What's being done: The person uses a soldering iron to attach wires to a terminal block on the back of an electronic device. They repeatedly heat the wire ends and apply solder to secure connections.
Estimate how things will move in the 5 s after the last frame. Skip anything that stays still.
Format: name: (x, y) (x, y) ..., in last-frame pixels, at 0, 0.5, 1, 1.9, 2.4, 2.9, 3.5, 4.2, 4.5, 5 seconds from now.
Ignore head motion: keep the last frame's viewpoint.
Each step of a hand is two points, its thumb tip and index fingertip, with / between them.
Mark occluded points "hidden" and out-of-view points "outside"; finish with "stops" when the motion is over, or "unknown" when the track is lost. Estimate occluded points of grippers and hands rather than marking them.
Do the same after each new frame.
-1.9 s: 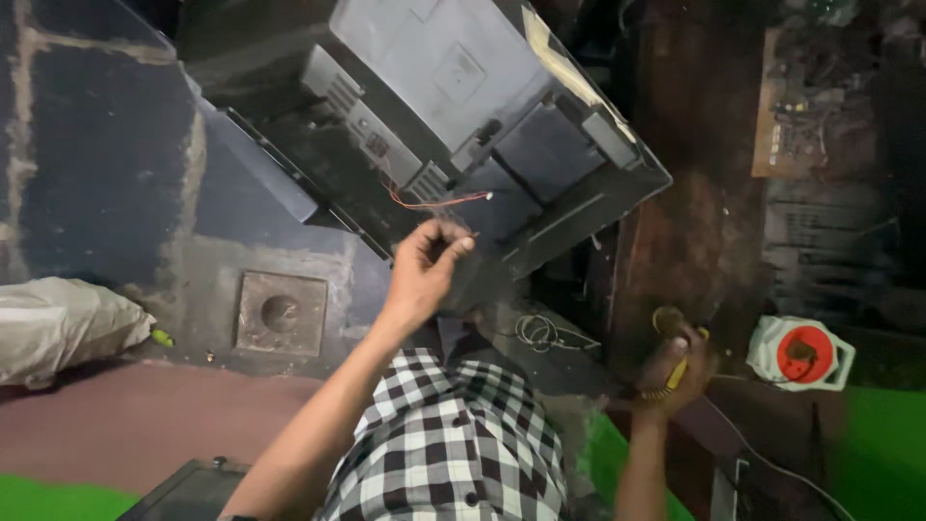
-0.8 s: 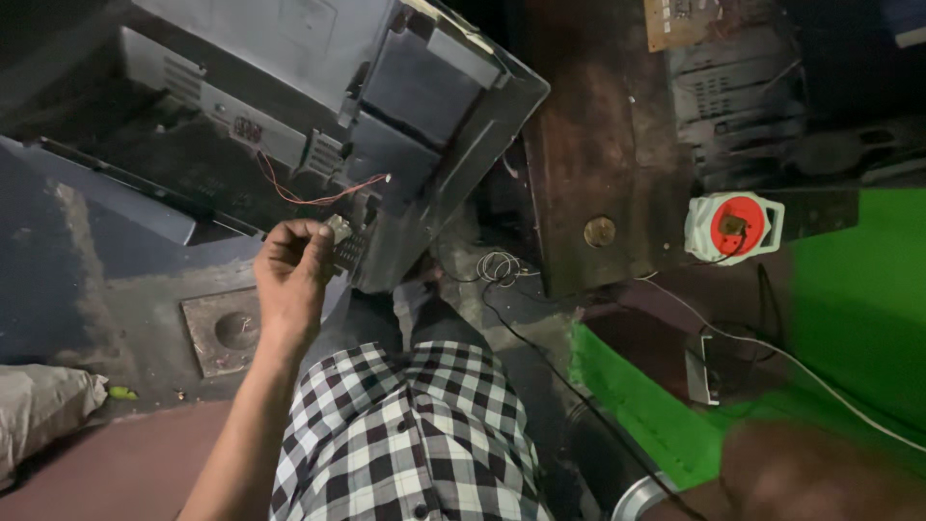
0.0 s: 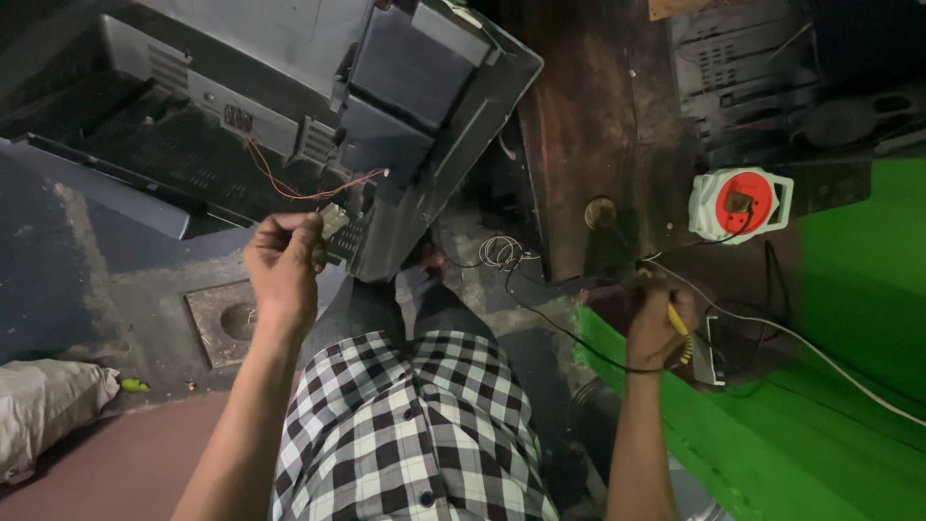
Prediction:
yellow-handled soldering iron: (668, 307) (656, 290) (649, 286) (649, 278) (645, 276) (657, 285) (616, 280) (393, 306) (387, 298) (392, 295)
thin red wires with white connector: (310, 197) (309, 197) (309, 198) (309, 199) (309, 200) (308, 200) (306, 203) (258, 241) (256, 243) (251, 244)
left hand: (311, 217)/(311, 225) (311, 218)/(312, 224) (310, 219)/(310, 227) (311, 221)/(312, 228) (313, 222)/(315, 229) (312, 223)/(312, 229) (327, 233)/(330, 230) (312, 242)/(312, 246) stops
right hand: (662, 276)/(658, 276) (649, 266)/(642, 272) (643, 262)/(639, 266) (656, 266)/(646, 270) (652, 264)/(640, 263) (670, 281)/(654, 270) (630, 274)/(623, 291) (393, 306)/(384, 290) (387, 298)/(379, 282) (391, 294)/(382, 280)

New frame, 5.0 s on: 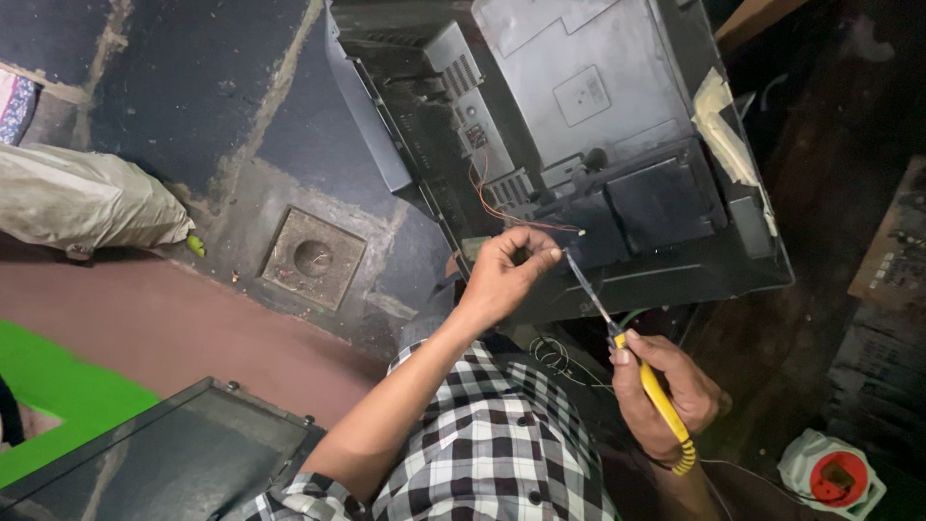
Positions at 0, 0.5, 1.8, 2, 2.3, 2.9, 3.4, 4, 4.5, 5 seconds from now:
yellow-handled soldering iron: (627, 350) (628, 351) (633, 351) (625, 350) (623, 350) (641, 330) (617, 275) (571, 186) stops
thin red wires with white connector: (512, 220) (514, 220) (512, 223) (512, 223) (512, 224) (501, 232) (482, 242) (501, 163) (492, 151) (496, 150)
left hand: (556, 254)/(552, 255) (556, 255)/(554, 256) (554, 254)/(555, 255) (554, 255)/(555, 255) (553, 256)/(556, 256) (526, 249)/(528, 255) (481, 213)/(480, 219) (498, 162)/(495, 166) (494, 161)/(493, 160) (506, 171)/(500, 158)
right hand: (624, 349)/(630, 335) (624, 347)/(630, 333) (628, 349)/(635, 335) (621, 347)/(629, 337) (619, 345)/(626, 335) (641, 332)/(649, 321) (620, 272)/(623, 270) (577, 176)/(576, 178) (568, 174)/(567, 173) (570, 176)/(567, 176)

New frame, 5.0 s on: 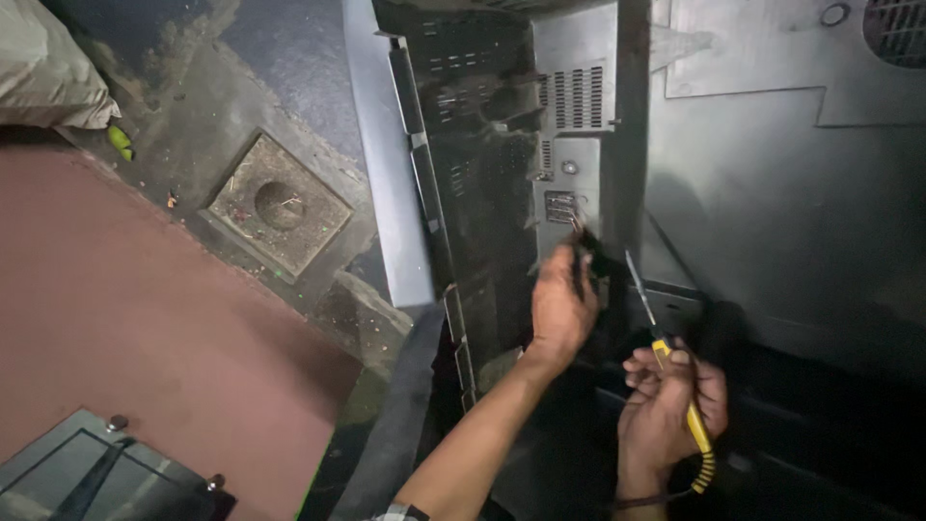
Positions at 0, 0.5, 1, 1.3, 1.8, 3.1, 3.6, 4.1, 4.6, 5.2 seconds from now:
yellow-handled soldering iron: (666, 357) (661, 351) (672, 354) (671, 356) (675, 357) (624, 334) (615, 328) stops
left hand: (580, 266)/(579, 242) (574, 239)/(573, 242) (554, 241)/(552, 236) (556, 238)/(556, 234) (546, 271)/(564, 240) (566, 239)/(563, 240) stops
right hand: (681, 349)/(676, 344) (678, 343)/(675, 338) (688, 347)/(687, 344) (687, 351)/(682, 349) (692, 350)/(688, 349) (640, 327)/(626, 329) (632, 321)/(613, 326) stops

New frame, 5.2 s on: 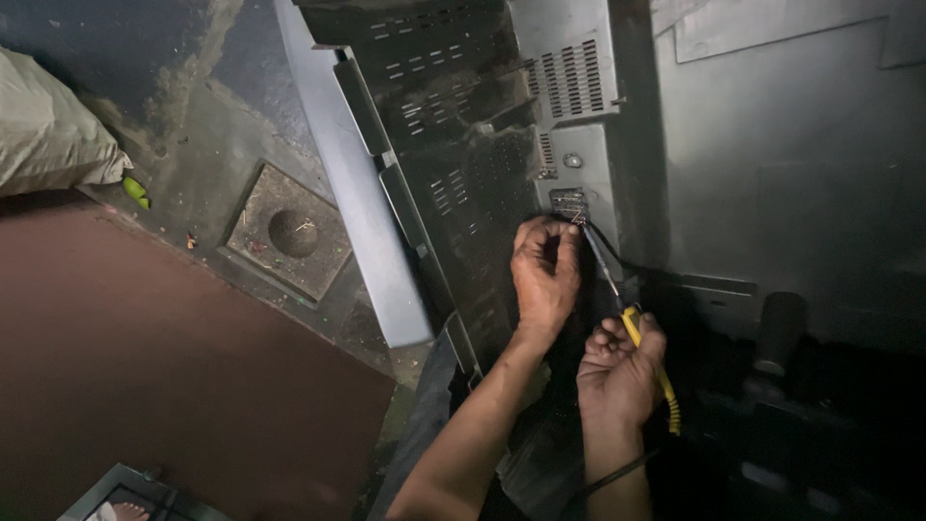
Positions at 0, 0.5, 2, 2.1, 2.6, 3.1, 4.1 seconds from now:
yellow-handled soldering iron: (632, 323) (632, 323) (632, 324) (632, 324) (642, 339) (643, 344) (645, 348)
right hand: (652, 313)/(630, 319) (650, 315)/(630, 319) (650, 317)/(635, 319) (651, 317)/(634, 320) (663, 333)/(643, 334) (664, 340)/(643, 340) (666, 343)/(647, 342)

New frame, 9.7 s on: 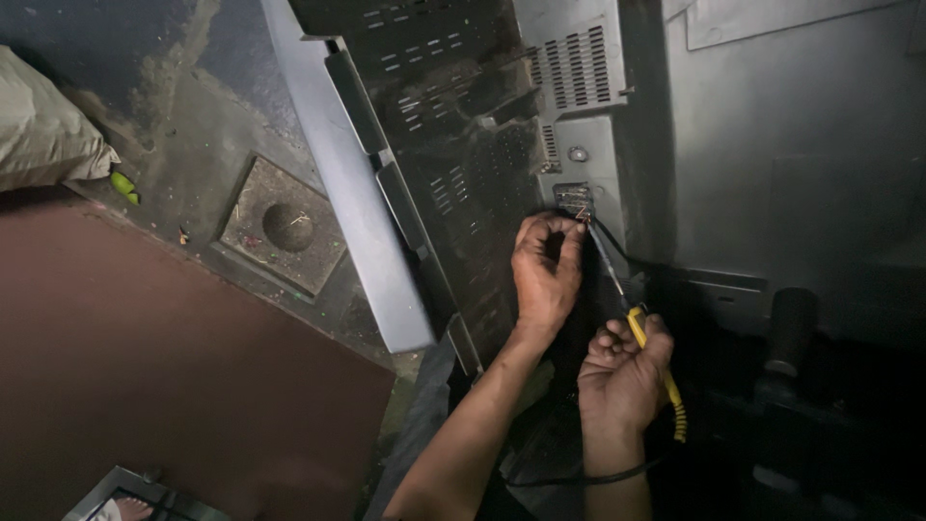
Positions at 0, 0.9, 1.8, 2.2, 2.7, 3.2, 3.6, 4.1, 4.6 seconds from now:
right hand: (659, 315)/(635, 322) (664, 317)/(642, 319) (665, 323)/(643, 327) (663, 324)/(645, 329) (659, 328)/(640, 333) (658, 334)/(641, 337) (657, 335)/(639, 338) (657, 318)/(636, 318) (651, 309)/(636, 309)

